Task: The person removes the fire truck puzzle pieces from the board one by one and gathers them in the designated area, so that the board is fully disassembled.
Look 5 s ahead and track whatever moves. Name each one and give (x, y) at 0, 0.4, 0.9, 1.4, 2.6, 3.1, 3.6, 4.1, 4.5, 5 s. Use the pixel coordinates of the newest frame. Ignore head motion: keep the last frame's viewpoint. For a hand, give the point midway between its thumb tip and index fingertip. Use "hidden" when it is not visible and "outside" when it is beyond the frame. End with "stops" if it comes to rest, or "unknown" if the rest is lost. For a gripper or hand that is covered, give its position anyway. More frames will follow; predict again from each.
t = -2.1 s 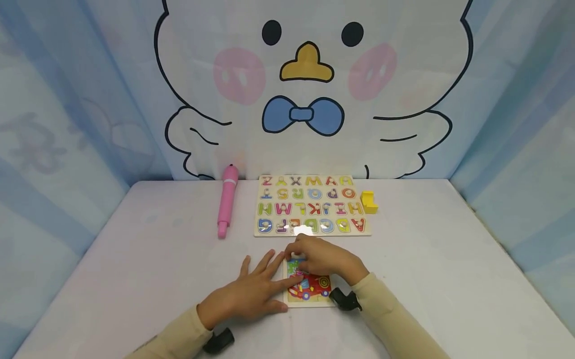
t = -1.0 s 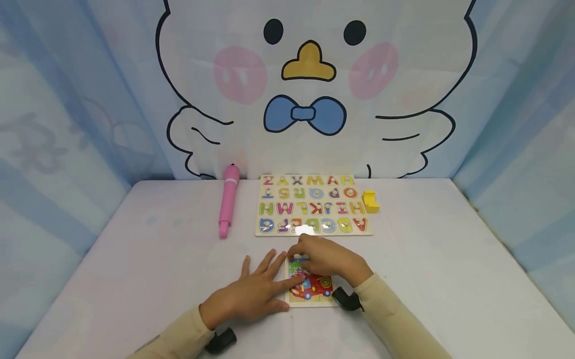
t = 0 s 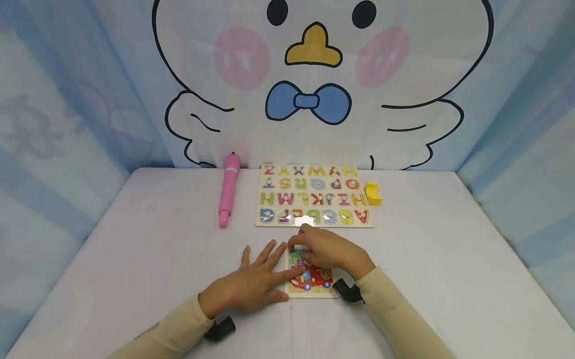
puzzle piece with green tree: (295, 256) (295, 256) (295, 254) (295, 254) (305, 250) (344, 249) stops
right hand: (297, 254) (296, 255) (294, 253) (292, 252) (304, 244) (342, 246) (339, 245) (341, 245) (340, 244) (315, 249)

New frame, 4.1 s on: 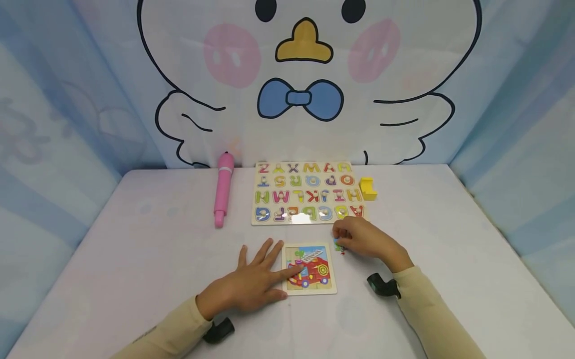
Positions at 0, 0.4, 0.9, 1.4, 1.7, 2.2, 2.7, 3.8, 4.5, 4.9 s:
puzzle piece with leaves and ladder: (306, 253) (306, 253) (306, 253) (306, 253) (304, 256) (304, 252) (306, 252) (315, 243) (358, 243) (357, 242)
right hand: (337, 241) (336, 240) (312, 246) (304, 256) (305, 255) (303, 252) (304, 252) (313, 242) (361, 242) (356, 240)

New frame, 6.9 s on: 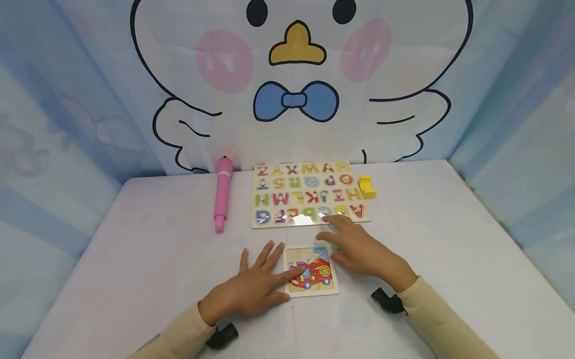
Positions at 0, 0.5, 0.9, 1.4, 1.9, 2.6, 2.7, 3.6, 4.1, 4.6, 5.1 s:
puzzle piece with sky and ladder tip: (322, 253) (322, 253) (322, 253) (322, 253) (322, 253) (322, 253) (322, 253) (320, 251) (321, 251) (321, 249) (328, 244)
right hand: (326, 246) (314, 255) (317, 256) (318, 256) (318, 257) (317, 256) (318, 257) (317, 255) (319, 254) (317, 253) (324, 248)

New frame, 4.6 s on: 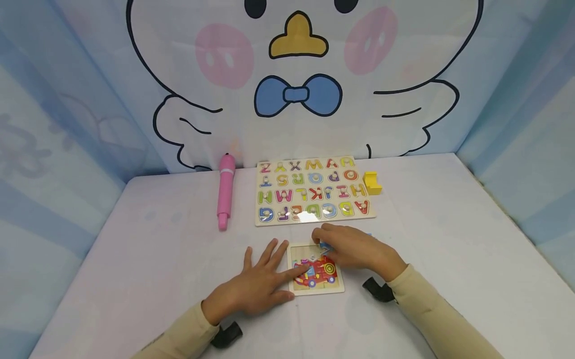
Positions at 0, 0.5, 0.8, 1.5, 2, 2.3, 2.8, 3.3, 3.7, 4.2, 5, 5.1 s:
puzzle piece with sky and ladder tip: (325, 246) (333, 241) (348, 221) (384, 237) stops
right hand: (322, 250) (329, 245) (344, 225) (382, 236) (382, 235) (382, 235) (383, 234) (382, 234) (368, 230) (308, 261) stops

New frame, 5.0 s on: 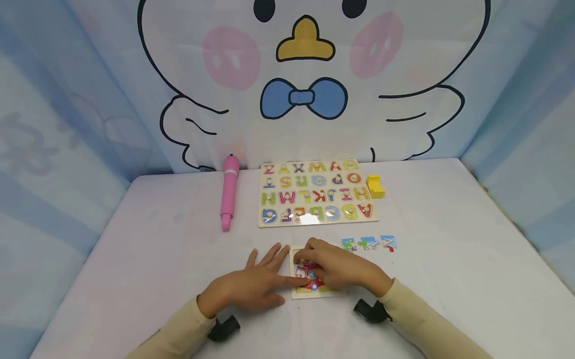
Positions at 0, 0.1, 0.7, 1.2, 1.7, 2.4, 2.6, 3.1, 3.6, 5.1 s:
puzzle piece with truck windshield: (301, 270) (301, 270) (302, 267) (313, 255) (359, 256) (355, 265) (354, 265) (354, 264) (354, 263) hidden
right hand: (307, 266) (307, 265) (302, 267) (313, 254) (362, 257) (356, 263) (355, 263) (355, 261) (355, 259) (316, 266)

